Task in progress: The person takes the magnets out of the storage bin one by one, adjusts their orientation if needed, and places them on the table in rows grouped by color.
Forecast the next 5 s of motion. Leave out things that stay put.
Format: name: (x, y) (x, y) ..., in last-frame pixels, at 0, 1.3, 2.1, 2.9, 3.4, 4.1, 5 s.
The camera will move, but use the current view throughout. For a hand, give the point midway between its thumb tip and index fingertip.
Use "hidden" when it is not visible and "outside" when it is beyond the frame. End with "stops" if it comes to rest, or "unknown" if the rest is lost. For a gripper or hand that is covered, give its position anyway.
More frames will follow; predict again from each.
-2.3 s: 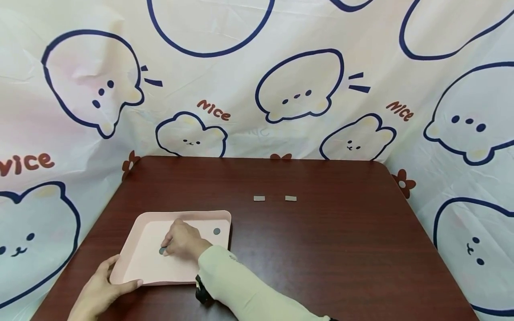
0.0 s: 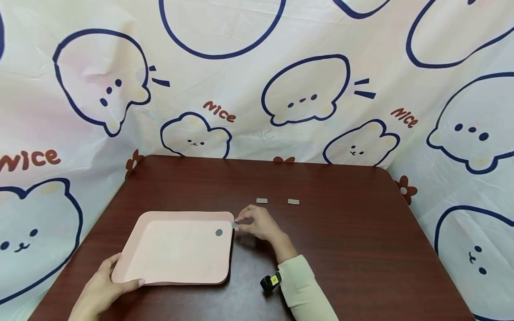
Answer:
round gray magnet: (234, 225) (261, 225) hidden (261, 224) stops
round gray magnet: (218, 233) (218, 233) (218, 233) hidden hidden hidden (200, 236)
right hand: (230, 226) (255, 224) (249, 219) (207, 228) (194, 233) (180, 238) (194, 237)

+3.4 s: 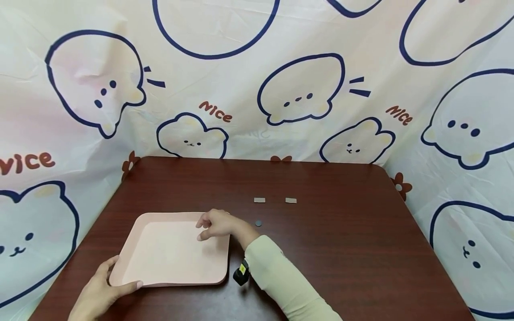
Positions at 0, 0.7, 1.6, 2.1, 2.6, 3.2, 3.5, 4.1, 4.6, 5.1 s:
round gray magnet: hidden hidden (198, 236) (198, 236) (198, 240) (202, 243) (210, 239) (234, 228) (258, 223) (278, 219)
right hand: (192, 233) (178, 238) (192, 237) (192, 239) (194, 241) (200, 244) (206, 241) (228, 229) (251, 224) (273, 221)

